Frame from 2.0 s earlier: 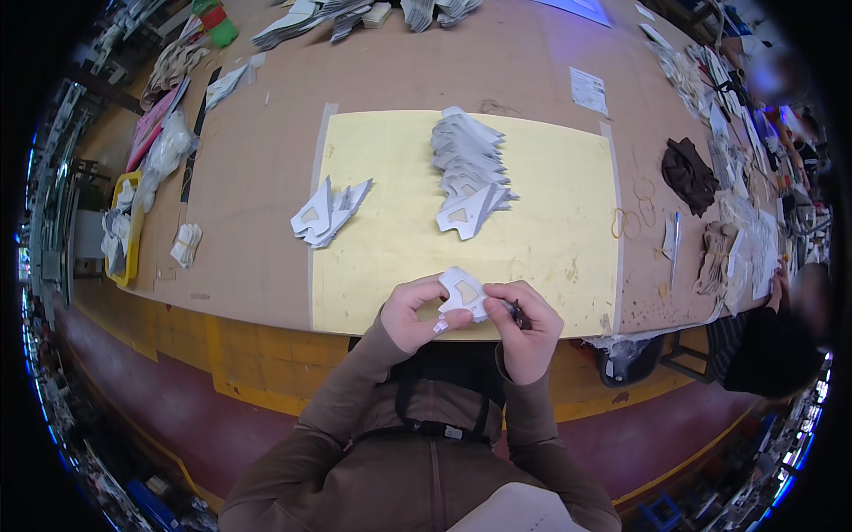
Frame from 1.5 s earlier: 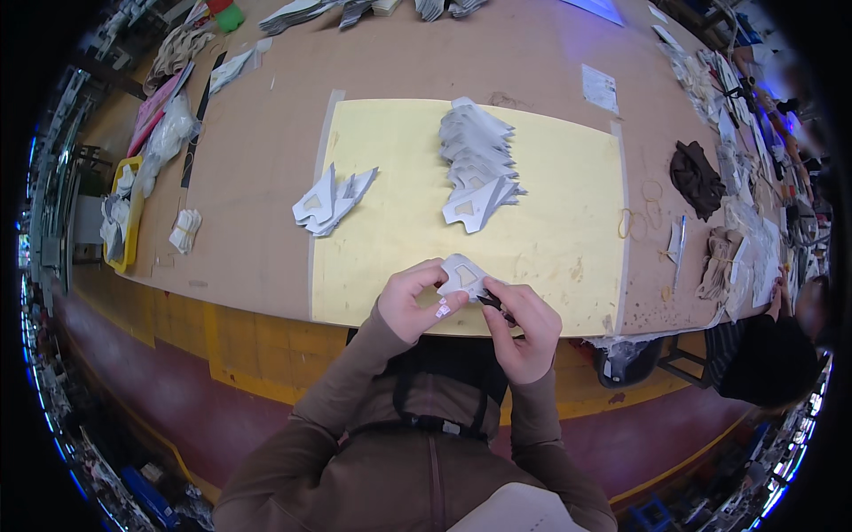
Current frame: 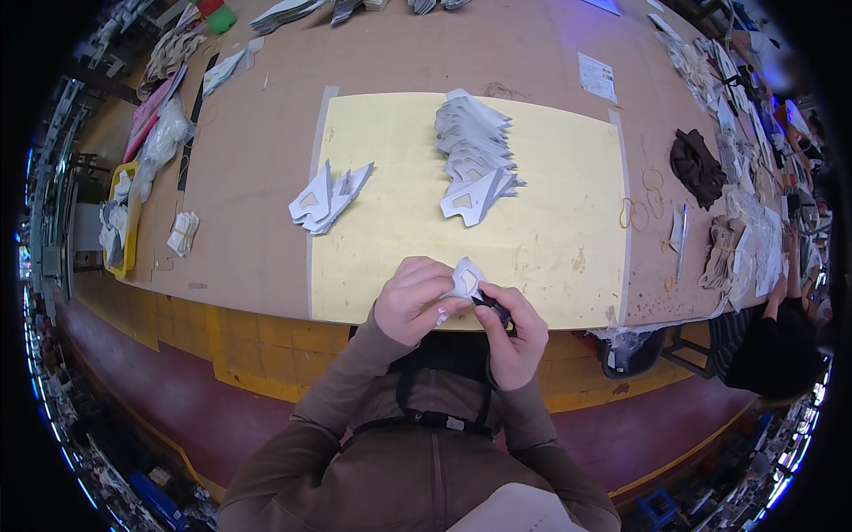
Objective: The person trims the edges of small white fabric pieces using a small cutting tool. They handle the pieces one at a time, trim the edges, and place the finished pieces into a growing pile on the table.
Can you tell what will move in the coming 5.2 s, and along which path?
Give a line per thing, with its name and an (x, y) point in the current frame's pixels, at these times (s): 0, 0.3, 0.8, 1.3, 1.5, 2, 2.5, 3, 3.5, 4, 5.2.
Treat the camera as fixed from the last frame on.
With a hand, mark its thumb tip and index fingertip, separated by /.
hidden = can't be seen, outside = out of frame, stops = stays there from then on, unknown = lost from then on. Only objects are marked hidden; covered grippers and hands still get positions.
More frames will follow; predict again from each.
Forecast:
black thread snips: (494, 307) (501, 306) (496, 300) (490, 305) (490, 306) (489, 309) (488, 311) (489, 320) (507, 308) (517, 272) (483, 294)
white fabric piece with cutout: (466, 279) (463, 283) (462, 280) (468, 273) (467, 273) (437, 256) (323, 187) (317, 180) stops
white fabric piece with cutout: (469, 199) (469, 199) (469, 199) (469, 199) (469, 199) (469, 199) (469, 199) (476, 208) (468, 245) (458, 267) (459, 269)
left hand: (461, 305)/(454, 293) (462, 308)/(451, 296) (456, 306)/(439, 293) (464, 297)/(449, 289) (462, 293)/(445, 285) (424, 265)/(408, 266) (349, 202)/(322, 174) (468, 228)/(454, 207) (446, 250)/(456, 237) (433, 262)/(455, 247) (451, 295)/(454, 262)
right hand: (477, 308)/(482, 283) (481, 306)/(486, 280) (475, 309)/(471, 285) (494, 305)/(485, 283) (483, 316)/(478, 296) (461, 328)/(445, 300) (480, 320)/(478, 291) (477, 324)/(474, 296) (482, 302)/(493, 261) (498, 267)/(510, 232) (475, 301)/(480, 270)

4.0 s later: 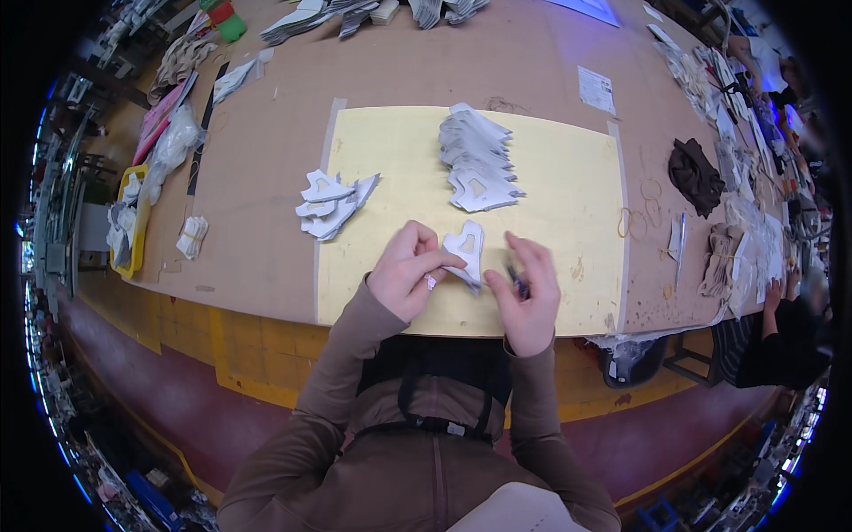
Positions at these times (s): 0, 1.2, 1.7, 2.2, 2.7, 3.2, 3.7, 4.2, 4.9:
black thread snips: (516, 279) (483, 300) (491, 294) (481, 304) (478, 307) (480, 296) (489, 296) (462, 320) (473, 310)
white fabric piece with cutout: (459, 274) (461, 276) (462, 291) (465, 283) (463, 286) (460, 282) (463, 284) (447, 278) (451, 293)
left hand: (436, 269)/(456, 255) (452, 301)/(456, 270) (461, 309)/(469, 279) (456, 308)/(463, 276) (454, 310)/(458, 268) (452, 305)/(454, 264) (455, 305)/(455, 265) (444, 297)/(444, 262) (445, 315)/(449, 274)
right hand: (499, 275)/(510, 241) (476, 307)/(480, 277) (486, 304)/(490, 276) (477, 310)/(477, 284) (475, 311)/(473, 287) (471, 310)/(465, 290) (486, 303)/(484, 284) (466, 326)/(455, 297) (473, 316)/(469, 289)

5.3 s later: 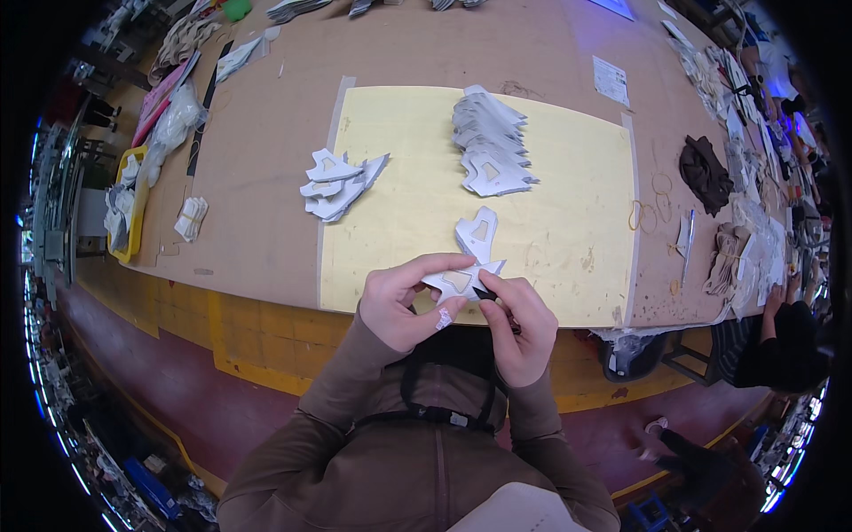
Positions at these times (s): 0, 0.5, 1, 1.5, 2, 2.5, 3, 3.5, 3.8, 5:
black thread snips: (489, 297) (489, 297) (488, 295) (489, 291) (514, 309) (505, 305) (525, 305) (506, 310) (511, 310) (563, 311)
white fabric piece with cutout: (461, 281) (460, 281) (461, 279) (463, 275) (468, 271) (477, 275) (476, 283) (485, 283) (487, 287) (346, 172)
right hand: (483, 304)/(483, 272) (484, 303)/(482, 271) (484, 302)/(484, 270) (482, 299)/(483, 268) (486, 302)/(497, 274) (480, 292)/(489, 280) (484, 296)/(497, 286) (483, 301)/(491, 287) (484, 302)/(496, 292) (546, 307)/(545, 316)

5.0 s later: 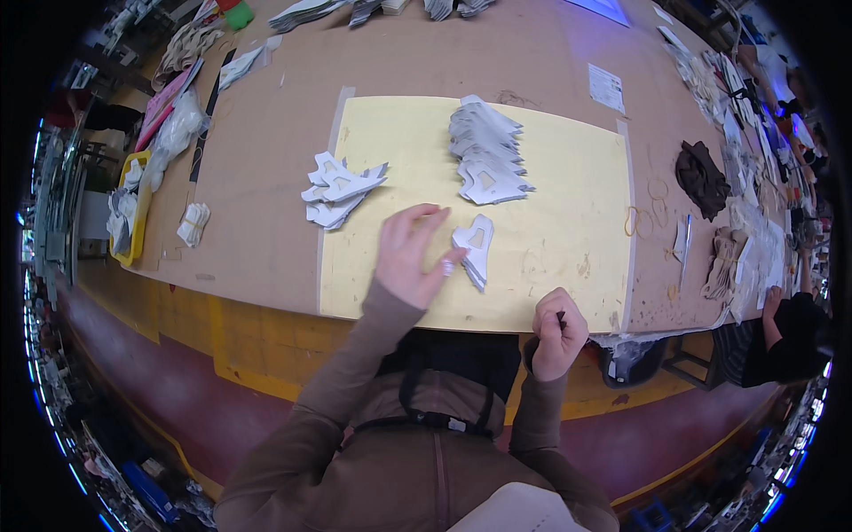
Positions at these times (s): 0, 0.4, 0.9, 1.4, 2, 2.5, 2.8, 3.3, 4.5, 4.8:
black thread snips: (559, 317) (538, 314) (540, 261) (484, 286) (482, 294) (487, 290) (484, 292) (488, 294) (478, 316) (482, 292)
white fabric piece with cutout: (474, 243) (470, 259) (463, 259) (464, 259) (460, 266) (460, 267) (459, 267) (462, 268) (413, 228) (346, 182)
white fabric piece with cutout: hidden (477, 277) (505, 225) stops
left hand: (449, 249)/(439, 210) (450, 256)/(454, 248) (450, 269)/(441, 235) (461, 286)/(462, 258) (455, 294)/(457, 259) (463, 295)/(463, 262) (457, 295)/(460, 261) (465, 297)/(465, 262) (393, 245)/(384, 207) (362, 231)/(362, 207)
right hand: (542, 312)/(541, 321) (515, 298)/(519, 278) (525, 258)/(533, 229) (480, 294)/(485, 266) (477, 301)/(479, 273) (482, 299)/(481, 270) (483, 300)/(480, 271) (484, 302)/(484, 272) (466, 323)/(448, 296) (479, 302)/(484, 275)

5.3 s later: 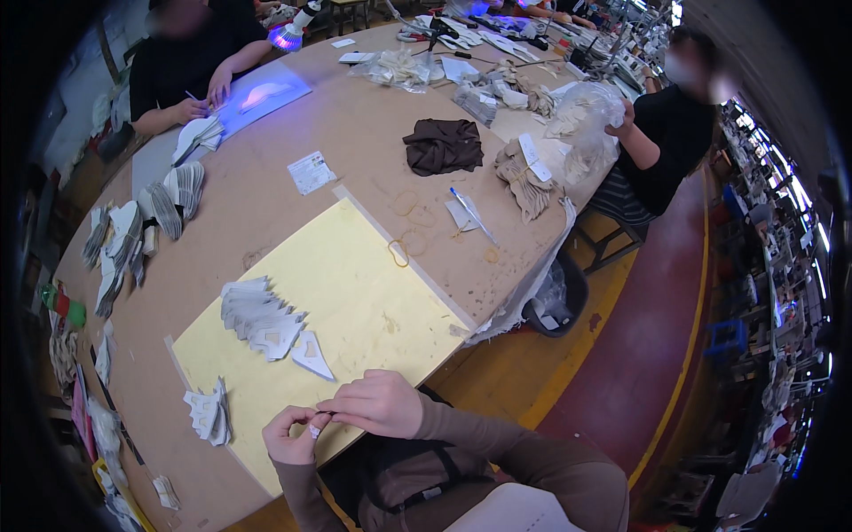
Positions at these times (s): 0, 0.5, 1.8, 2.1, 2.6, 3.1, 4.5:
black thread snips: (328, 412) (324, 408) (321, 388) (330, 399) (350, 385) (371, 386) (349, 388)
white fabric piece with cutout: (310, 354) (310, 354) (307, 388) (303, 400) (312, 396) (317, 381) (311, 380)
left hand: (322, 416)/(318, 416) (309, 414)/(309, 415) (312, 394)/(287, 370) (300, 398)/(292, 396) (312, 409)/(309, 405) (321, 394)/(322, 398) (321, 399)/(327, 393)
right hand: (340, 419)/(325, 405) (337, 416)/(324, 400) (327, 391)/(303, 369) (330, 400)/(306, 379) (325, 398)/(315, 381) (360, 393)/(344, 363) (340, 397)/(328, 381)

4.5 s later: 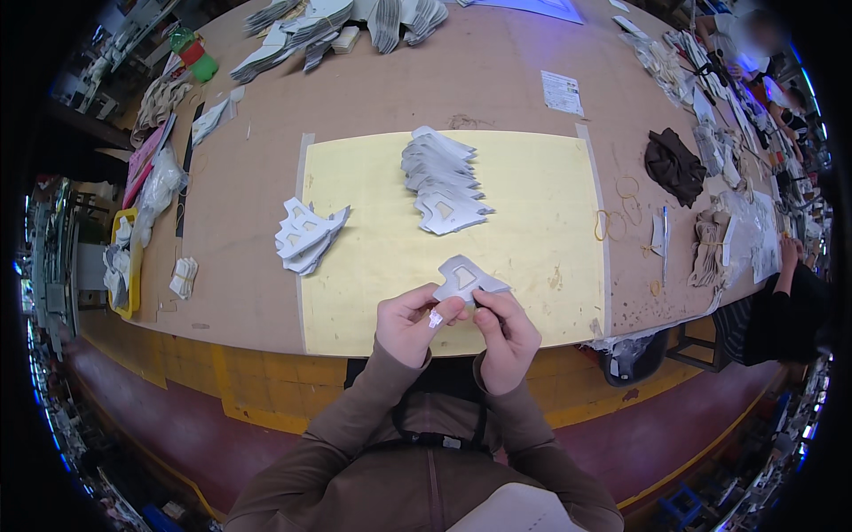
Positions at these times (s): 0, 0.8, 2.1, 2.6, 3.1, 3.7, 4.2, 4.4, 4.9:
black thread snips: (490, 311) (465, 303) (480, 319) (470, 317) (514, 317) (470, 294) (481, 292) (471, 299) (541, 328)
white fabric piece with cutout: (466, 279) (435, 278) (439, 289) (443, 291) (304, 232) stops
white fabric piece with cutout: (449, 213) (449, 213) (449, 213) (449, 213) (449, 213) (447, 223) (451, 255) (461, 304) (478, 297)
left hand: (453, 301)/(459, 298) (428, 295)/(433, 293) (433, 304)/(438, 304) (439, 306)/(435, 310) (279, 243)/(286, 240) (418, 238)/(410, 232) (419, 251)/(410, 246) (418, 288)/(414, 280) (469, 306)/(463, 304)
right hand: (473, 313)/(474, 290) (463, 313)/(463, 283) (462, 325)/(466, 296) (472, 312)/(463, 304) (491, 306)/(497, 299) (460, 297)/(466, 280) (468, 290)/(476, 271) (461, 295)/(471, 271) (507, 320)/(530, 290)

